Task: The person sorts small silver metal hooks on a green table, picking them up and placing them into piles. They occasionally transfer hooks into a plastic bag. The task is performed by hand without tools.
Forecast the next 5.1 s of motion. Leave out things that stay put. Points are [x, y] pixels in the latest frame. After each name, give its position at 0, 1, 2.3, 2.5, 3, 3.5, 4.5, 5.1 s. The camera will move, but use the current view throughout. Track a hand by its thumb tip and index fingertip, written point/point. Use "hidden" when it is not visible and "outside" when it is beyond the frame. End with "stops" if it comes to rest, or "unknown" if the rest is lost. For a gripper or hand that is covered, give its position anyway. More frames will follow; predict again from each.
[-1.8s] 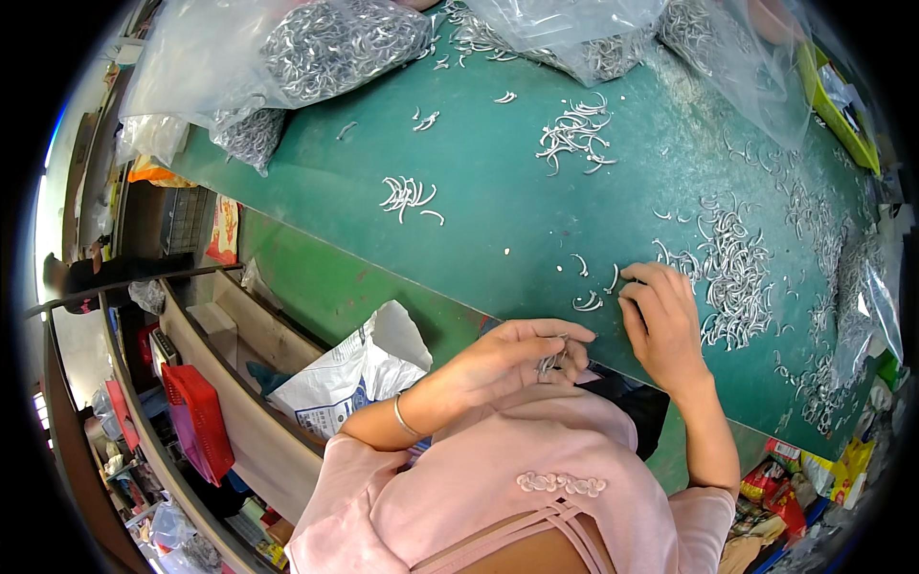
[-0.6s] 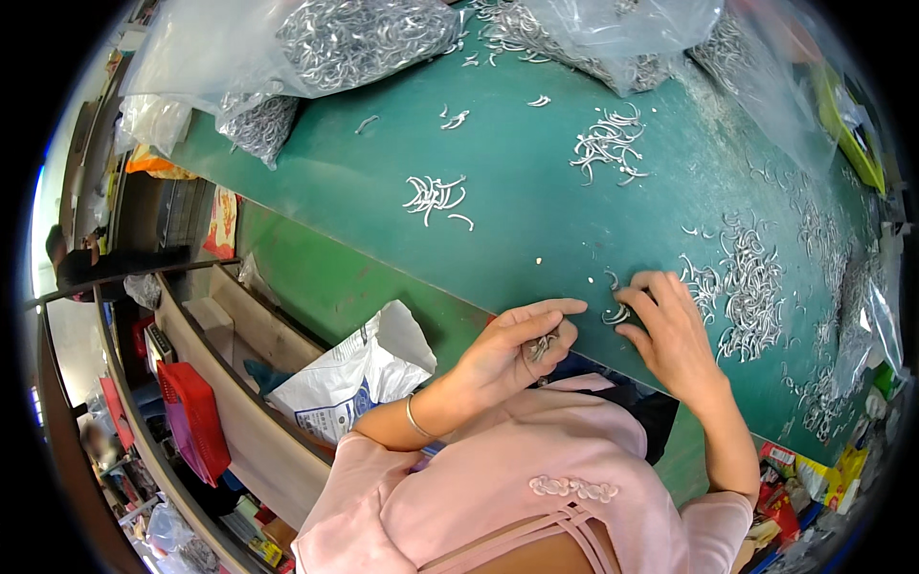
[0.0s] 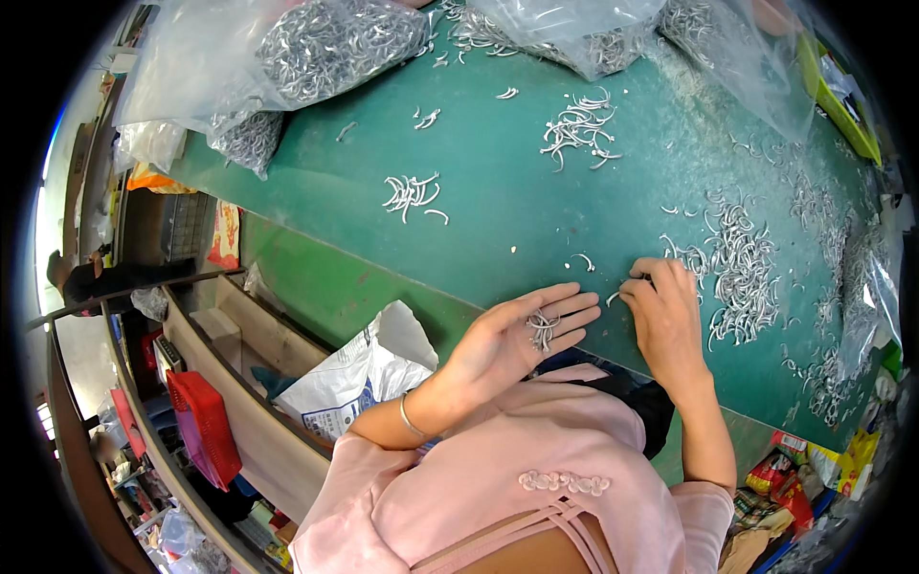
bunch of silver metal hooks: [541, 330] [550, 335] [579, 298] [559, 295] [517, 295] [515, 291] [549, 316] [554, 309]
small curved silver hook: [586, 260] [586, 260] [586, 260] [586, 260] [568, 267] [499, 96] hidden hidden
left hand: [540, 293]/[579, 287] [563, 313]/[582, 290] [613, 315]/[608, 312] [551, 259]/[571, 286] [516, 260]/[543, 266] [515, 266]/[537, 259] [565, 286]/[598, 261] [564, 271]/[593, 258]
right hand: [628, 302]/[628, 287] [629, 291]/[633, 277] [647, 279]/[652, 263] [653, 274]/[657, 264] [586, 277]/[580, 263] [518, 103]/[508, 90] [745, 260]/[753, 245] [667, 236]/[674, 227]

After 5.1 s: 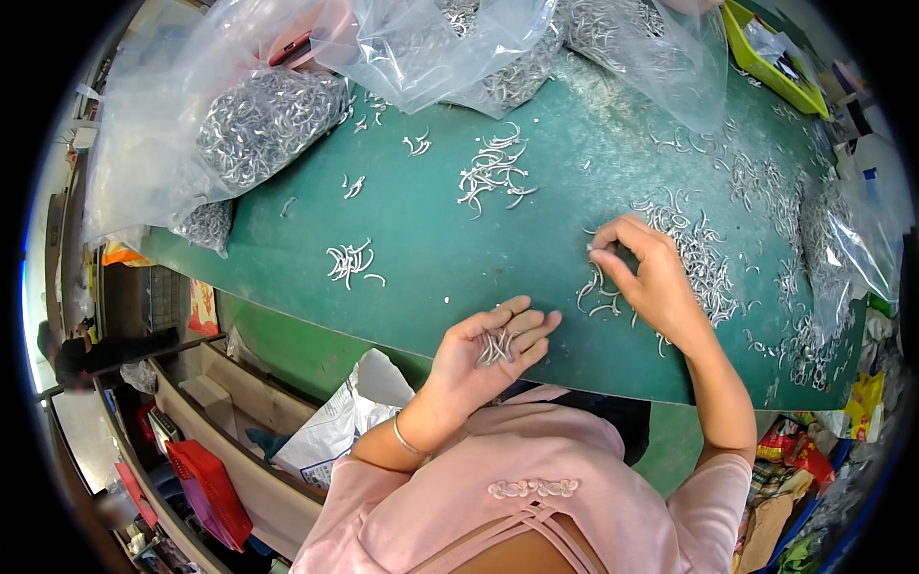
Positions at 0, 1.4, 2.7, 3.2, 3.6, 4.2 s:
left hand: [499, 310]/[526, 292] [492, 322]/[513, 308] [502, 310]/[526, 301] [496, 308]/[518, 297] [518, 314]/[539, 308] [525, 314]/[547, 308]
right hand: [596, 256]/[602, 246] [382, 197]/[373, 187] [542, 237]/[548, 226] [537, 181]/[532, 161] [635, 311]/[636, 287] [655, 244]/[661, 224]

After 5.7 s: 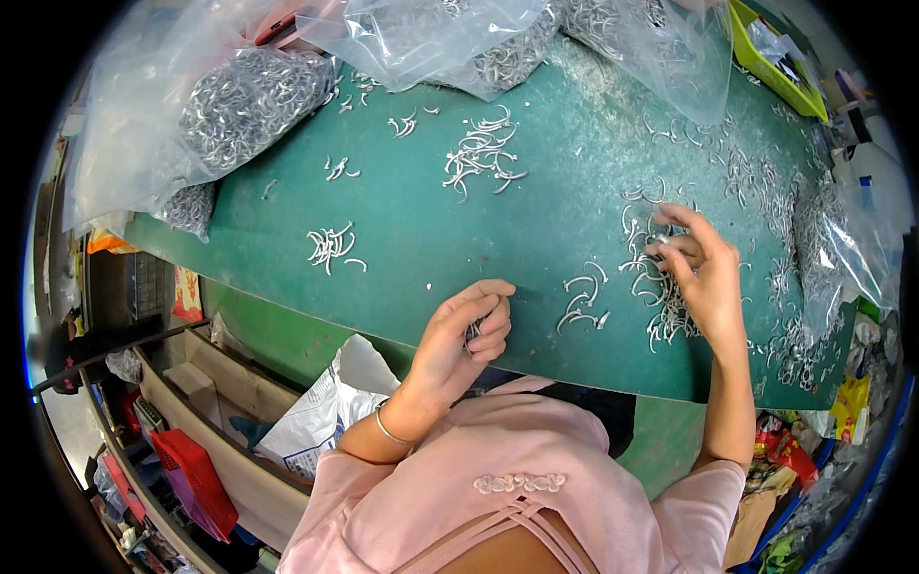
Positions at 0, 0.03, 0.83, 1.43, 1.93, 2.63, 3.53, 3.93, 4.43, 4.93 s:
bunch of silver metal hooks: [472, 330] [473, 330] [476, 329] [469, 323] [462, 323] [496, 325] [486, 332] [486, 335] [499, 338] [494, 352]
left hand: [490, 296]/[510, 288] [490, 296]/[510, 288] [493, 296]/[513, 286] [485, 287]/[503, 278] [479, 285]/[497, 276] [500, 296]/[514, 267] [494, 300]/[520, 290] [495, 304]/[519, 291] [505, 305]/[535, 292] [509, 311]/[538, 309]
right hand: [670, 245]/[664, 209] [674, 246]/[668, 211] [665, 259]/[672, 245] [465, 156]/[461, 145] [541, 190]/[521, 154] [659, 284]/[675, 258] [590, 289]/[591, 278] [591, 288]/[590, 279] [590, 297]/[597, 287] [594, 293]/[599, 272]

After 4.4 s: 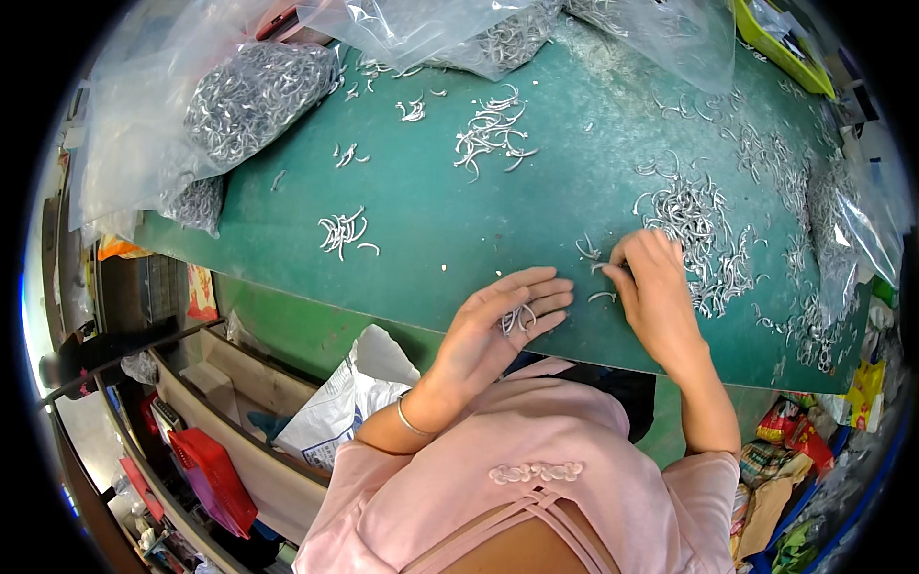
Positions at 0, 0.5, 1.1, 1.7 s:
right hand: [607, 275]/[614, 264] [610, 270]/[615, 249] [599, 294]/[608, 284] [603, 283]/[614, 275]

